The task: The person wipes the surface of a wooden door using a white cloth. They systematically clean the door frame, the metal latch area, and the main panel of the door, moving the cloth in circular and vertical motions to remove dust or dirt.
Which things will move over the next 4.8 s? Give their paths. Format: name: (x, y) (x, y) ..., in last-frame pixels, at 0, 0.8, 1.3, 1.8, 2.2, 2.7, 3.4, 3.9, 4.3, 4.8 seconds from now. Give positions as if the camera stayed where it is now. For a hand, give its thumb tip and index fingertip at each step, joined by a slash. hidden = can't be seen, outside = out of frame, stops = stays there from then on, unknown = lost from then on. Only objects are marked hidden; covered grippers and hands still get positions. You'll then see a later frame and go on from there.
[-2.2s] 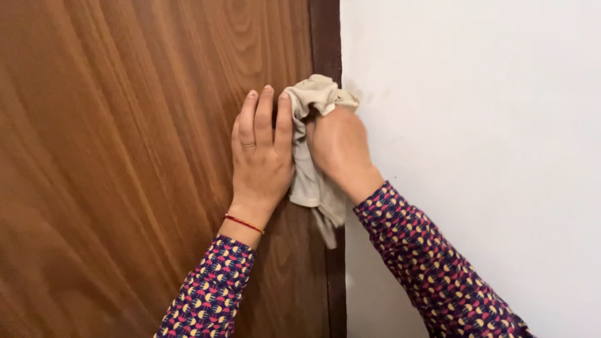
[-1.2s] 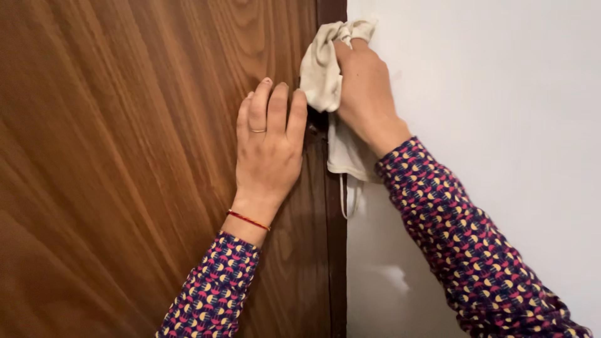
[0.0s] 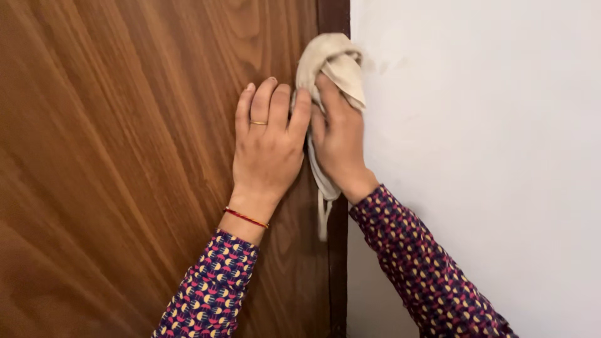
white cloth: (329, 80) (326, 185) (340, 230) (338, 150) (361, 176) (344, 138) (332, 177) (334, 163) (348, 196) (332, 184)
left hand: (300, 115)/(302, 88) (310, 129)/(316, 96) (312, 136)/(315, 113) (316, 133)/(314, 122) (310, 137)/(312, 122) (312, 136)/(314, 122) (312, 140)/(309, 131) (309, 141)/(311, 128) (308, 141)/(307, 128) (308, 145)/(307, 135)
right hand: (315, 106)/(321, 76) (316, 126)/(322, 97) (323, 192)/(335, 187) (344, 112)/(358, 89) (356, 126)/(369, 132) (343, 83)/(355, 80) (336, 141)/(336, 122) (337, 114)/(340, 80) (344, 164)/(340, 147) (325, 135)/(326, 108)

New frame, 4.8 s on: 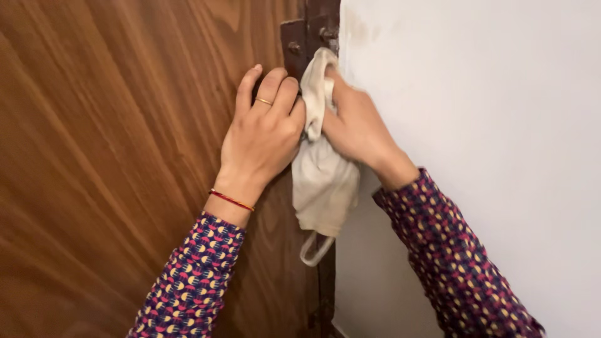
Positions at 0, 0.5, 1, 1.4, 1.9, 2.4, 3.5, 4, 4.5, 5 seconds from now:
white cloth: (321, 155) (307, 160) (311, 133) (330, 161) (322, 112) (345, 119) (300, 102) (311, 160) (308, 225) (312, 126)
left hand: (297, 113)/(296, 101) (295, 104)/(305, 63) (296, 103)/(302, 74) (292, 103)/(298, 76) (293, 106)/(294, 86) (297, 109)/(300, 85) (297, 135)/(297, 100) (298, 145)/(294, 112) (313, 161)/(309, 116) (295, 144)/(301, 106)
right hand: (314, 101)/(316, 73) (302, 74)/(315, 41) (306, 87)/(309, 61) (331, 141)/(325, 119) (319, 123)/(318, 102) (368, 77)/(366, 75) (266, 144)/(273, 107) (276, 197)/(288, 160) (285, 254)/(295, 216) (256, 162)/(273, 118)

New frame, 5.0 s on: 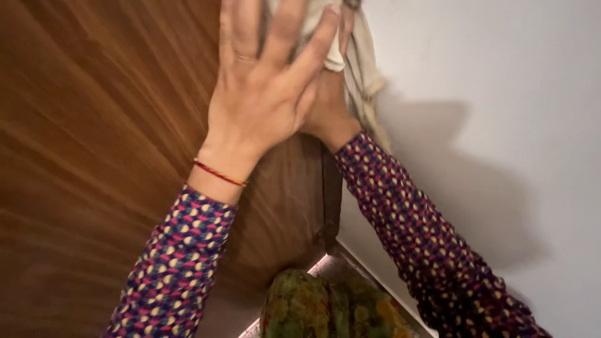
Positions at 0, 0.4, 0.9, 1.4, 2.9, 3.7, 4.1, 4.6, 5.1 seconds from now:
white cloth: (338, 47) (320, 184) (273, 131) (261, 90) (289, 205) (282, 183) (258, 126) (276, 158) (267, 57)
left hand: (318, 71)/(331, 13) (304, 179)/(309, 163) (314, 155)/(307, 133) (295, 104)/(283, 65) (298, 225)/(303, 201) (300, 194)/(299, 178) (279, 131)/(269, 115) (294, 173)/(287, 164) (284, 93)/(272, 66)
right hand: (265, 93)/(287, 33) (302, 215)/(309, 174) (293, 173)/(296, 144) (300, 100)/(294, 77) (304, 216)/(306, 190) (301, 225)/(307, 200) (290, 153)/(315, 114) (298, 180)/(307, 149) (300, 79)/(321, 33)

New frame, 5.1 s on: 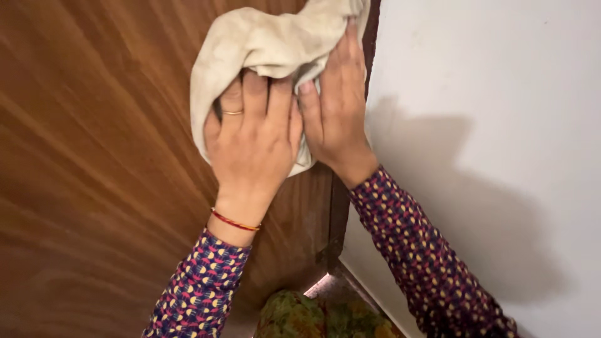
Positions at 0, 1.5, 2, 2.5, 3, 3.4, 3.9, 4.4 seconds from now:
white cloth: (272, 61) (294, 91) (298, 176) (288, 112) (294, 148) (297, 162) (299, 62) (292, 177)
left hand: (290, 102)/(278, 73) (303, 119)/(306, 91) (298, 200)/(302, 184) (284, 143)/(285, 128) (292, 171)/(290, 154) (294, 182)/(295, 167) (297, 78)/(298, 53) (287, 195)/(291, 177)
right hand: (308, 85)/(332, 37) (328, 99)/(332, 74) (322, 176)/(314, 153) (314, 110)/(311, 86) (325, 150)/(312, 128) (318, 160)/(311, 142) (340, 63)/(331, 27) (320, 180)/(310, 158)

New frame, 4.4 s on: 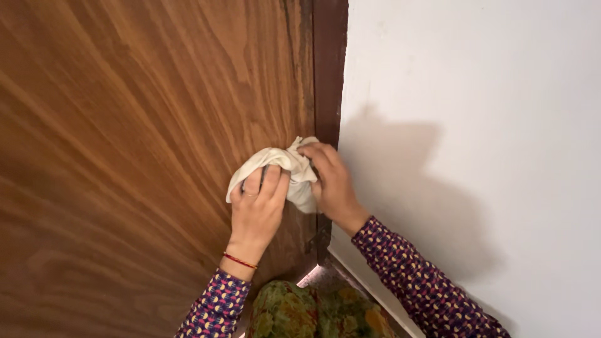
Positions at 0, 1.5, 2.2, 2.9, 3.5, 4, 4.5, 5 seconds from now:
white cloth: (285, 169) (281, 188) (293, 144) (289, 131) (286, 46) (291, 146) (284, 130) (272, 57)
left hand: (280, 187)/(284, 169) (279, 213)/(285, 187) (286, 153)/(299, 120) (285, 148)/(297, 117) (280, 59)/outside (287, 168)/(295, 140) (257, 138)/(273, 95) (232, 102)/(231, 54)
right hand: (313, 171)/(302, 149) (315, 183)/(308, 170) (319, 170)/(322, 146) (293, 163)/(310, 131) (288, 107)/(314, 67) (291, 175)/(300, 157) (273, 169)/(283, 157) (258, 101)/(265, 61)

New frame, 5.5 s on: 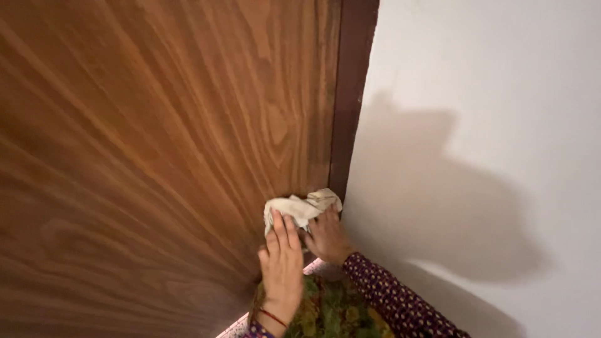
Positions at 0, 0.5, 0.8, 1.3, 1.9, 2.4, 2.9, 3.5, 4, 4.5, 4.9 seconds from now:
white cloth: (300, 208) (280, 109) (247, 42) (252, 189) (155, 27) (215, 198) (76, 94) (105, 257) outside (17, 182) outside
left hand: (289, 242)/(283, 213) (300, 160)/(266, 124) (266, 79)/(236, 41) (260, 206)/(241, 195) (165, 65)/(121, 16) (213, 222)/(184, 214) (15, 71)/outside (110, 275)/(72, 263) outside (9, 214)/outside outside
right hand: (302, 232)/(306, 206) (286, 107)/(299, 64) (286, 74)/(293, 23) (265, 204)/(262, 178) (206, 77)/(224, 47) (225, 221)/(224, 200) (103, 88)/(47, 22) (117, 275)/(84, 257) outside (43, 197)/(26, 168) outside

